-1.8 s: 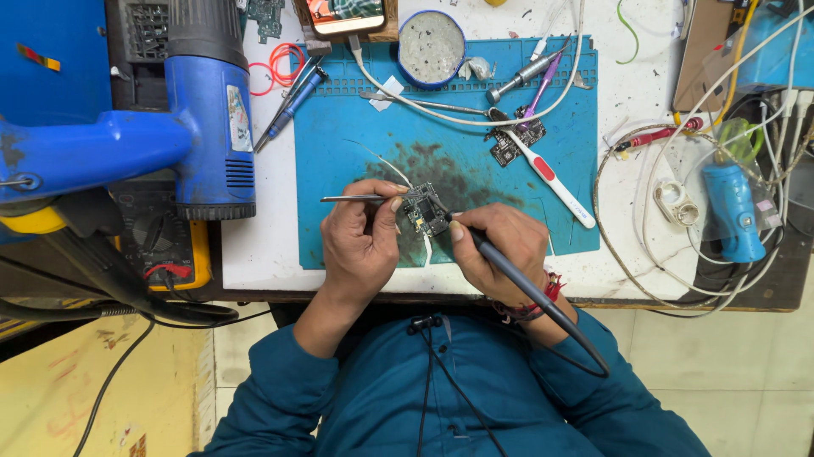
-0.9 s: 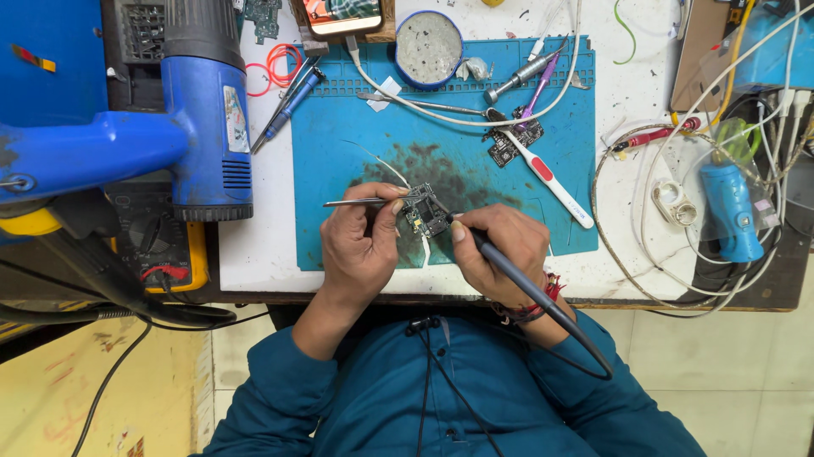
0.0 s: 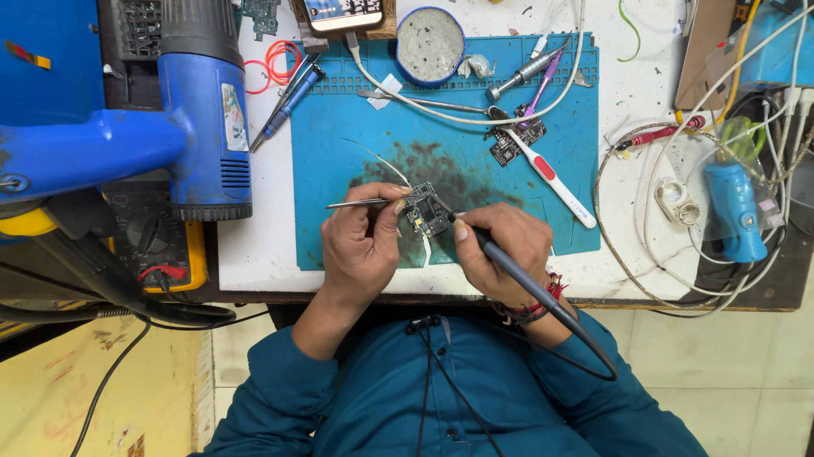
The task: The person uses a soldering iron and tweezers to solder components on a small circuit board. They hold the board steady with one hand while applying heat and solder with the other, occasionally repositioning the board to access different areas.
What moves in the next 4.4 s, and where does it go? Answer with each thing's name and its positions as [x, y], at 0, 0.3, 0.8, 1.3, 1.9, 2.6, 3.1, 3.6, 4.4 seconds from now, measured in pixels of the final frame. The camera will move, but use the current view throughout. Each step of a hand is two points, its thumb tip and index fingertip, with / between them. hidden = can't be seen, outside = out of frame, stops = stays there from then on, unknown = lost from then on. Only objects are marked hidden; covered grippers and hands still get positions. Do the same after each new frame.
dark gray soldering iron: [511, 268] [512, 270] [510, 266] [483, 265] [507, 263] [520, 264] stops
right hand: [459, 220]/[467, 222] [459, 220]/[466, 222] [461, 219]/[467, 219] [442, 224]/[449, 207] [454, 226]/[466, 203] [466, 221]/[473, 222] stops

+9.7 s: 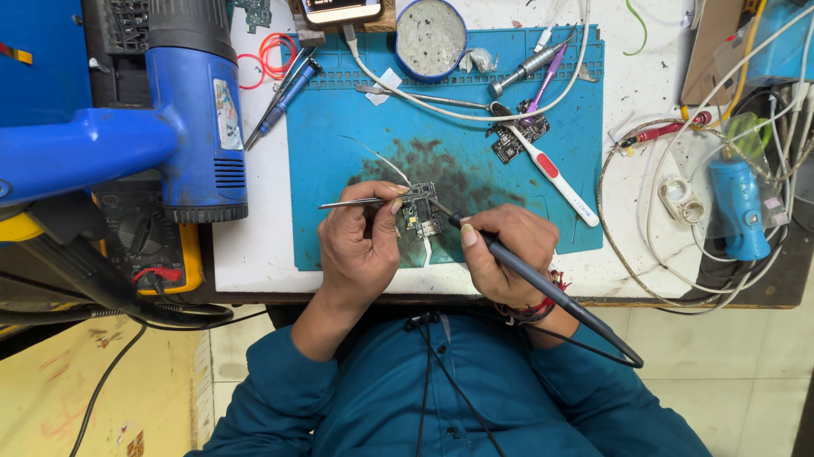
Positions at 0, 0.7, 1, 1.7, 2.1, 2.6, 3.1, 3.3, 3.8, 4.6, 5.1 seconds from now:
dark gray soldering iron: [519, 265] [519, 265] [520, 266] [458, 248] [476, 245] [528, 266] [524, 273] [524, 274] [524, 278] [522, 277] [521, 258]
metal tweezers: [368, 202] [367, 202] [367, 202] [340, 236] [344, 232] [379, 227] [382, 227] [382, 228] [382, 227] [380, 227] [371, 214]
left hand: [395, 199]/[393, 191] [395, 199]/[393, 192] [395, 199]/[393, 191] [358, 230]/[353, 213] [390, 219]/[388, 203] [413, 219]/[411, 208] [417, 219]/[414, 210] [417, 219]/[413, 210] [417, 219]/[413, 210] [415, 220]/[411, 209] [412, 211]/[409, 202]
right hand: [466, 223]/[472, 224] [467, 225]/[473, 226] [466, 225]/[474, 227] [440, 234]/[431, 191] [431, 228]/[464, 176] [479, 226]/[487, 222] [468, 235]/[476, 232] [469, 235]/[476, 233] [468, 237]/[475, 233] [467, 236]/[472, 232] [463, 226]/[489, 209]

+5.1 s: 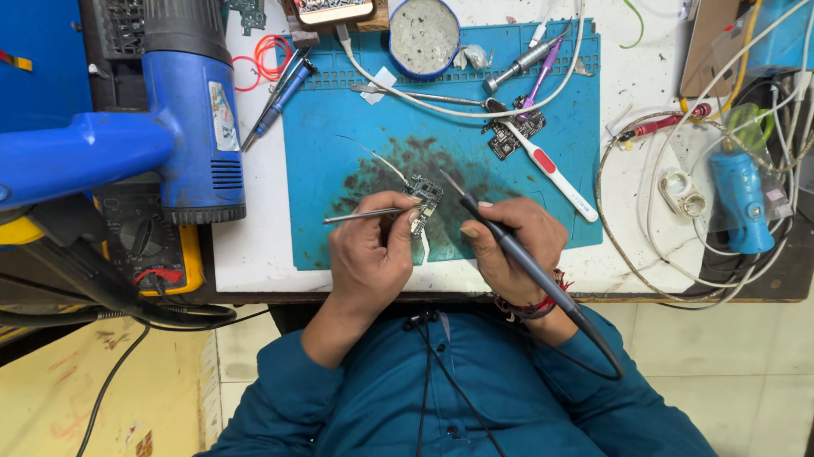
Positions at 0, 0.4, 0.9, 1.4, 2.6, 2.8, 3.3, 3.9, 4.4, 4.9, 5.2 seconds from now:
dark gray soldering iron: [520, 255] [525, 253] [536, 259] stops
right hand: [462, 224]/[487, 207] [466, 220]/[479, 206] [470, 222]/[477, 219] stops

